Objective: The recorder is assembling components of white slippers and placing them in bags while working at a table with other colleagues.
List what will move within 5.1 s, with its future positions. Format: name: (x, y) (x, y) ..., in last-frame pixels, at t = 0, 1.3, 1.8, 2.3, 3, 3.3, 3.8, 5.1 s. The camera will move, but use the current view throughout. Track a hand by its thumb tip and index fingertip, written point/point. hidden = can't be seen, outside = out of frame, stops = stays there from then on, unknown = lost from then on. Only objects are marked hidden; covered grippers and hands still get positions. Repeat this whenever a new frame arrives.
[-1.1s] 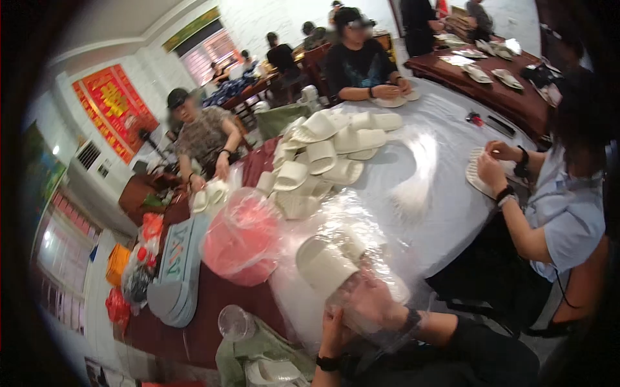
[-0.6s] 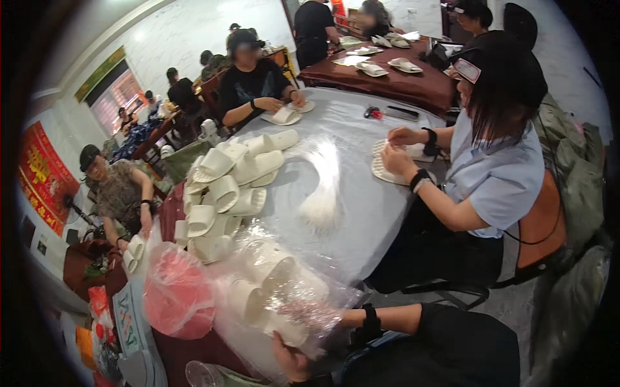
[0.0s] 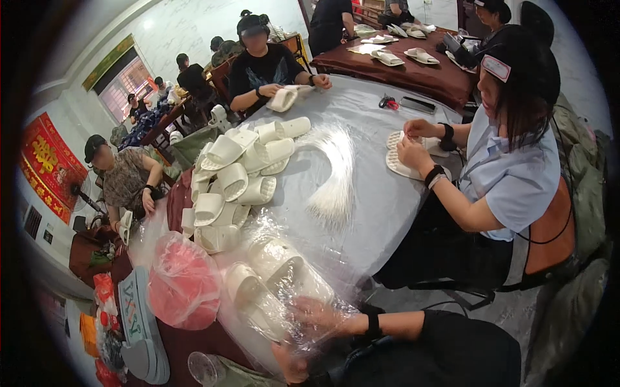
pair of white slippers: (274, 287) (267, 299) (266, 300) (267, 303) (257, 307) (261, 305) (250, 310) outside
clear plastic bag: (283, 295) (272, 305) (270, 306) (272, 308) (262, 312) (266, 312) (256, 318) outside
left hand: (282, 323)/(281, 316) (284, 341)/(297, 330) (297, 340)/(309, 328) (316, 349)/(316, 339) (311, 359)/(304, 349) (306, 360)/(296, 357) (289, 359)/(294, 368) outside
right hand: (302, 332)/(286, 312) (321, 307)/(305, 296) (318, 318)/(307, 312) (312, 337)/(294, 320) (412, 217)/(432, 178) (415, 207)/(442, 181) (370, 251)/(371, 231) (327, 379)/(310, 381)

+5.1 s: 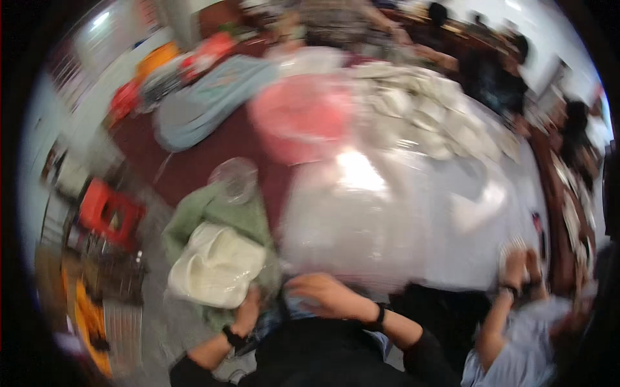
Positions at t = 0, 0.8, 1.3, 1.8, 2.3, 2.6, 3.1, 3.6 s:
pair of white slippers: (218, 266) (234, 242) (237, 242) (247, 250) (219, 255) (215, 266) (218, 266) (227, 268)
clear plastic bag: (220, 270) (237, 247) (241, 248) (251, 254) (222, 260) (221, 270) (223, 270) (231, 271)
left hand: (253, 285)/(258, 291) (234, 271)/(242, 277) (236, 272)/(239, 272) (262, 280)/(263, 278) (253, 302)/(254, 300) (237, 298)/(240, 295) (235, 300)/(238, 298) (216, 321)/(204, 306)
right hand: (305, 304)/(295, 291) (237, 301)/(230, 292) (232, 302)/(232, 295) (236, 320)/(233, 313) (235, 327)/(228, 323) (238, 317)/(226, 311) (243, 316)/(239, 313) (253, 311)/(239, 306)

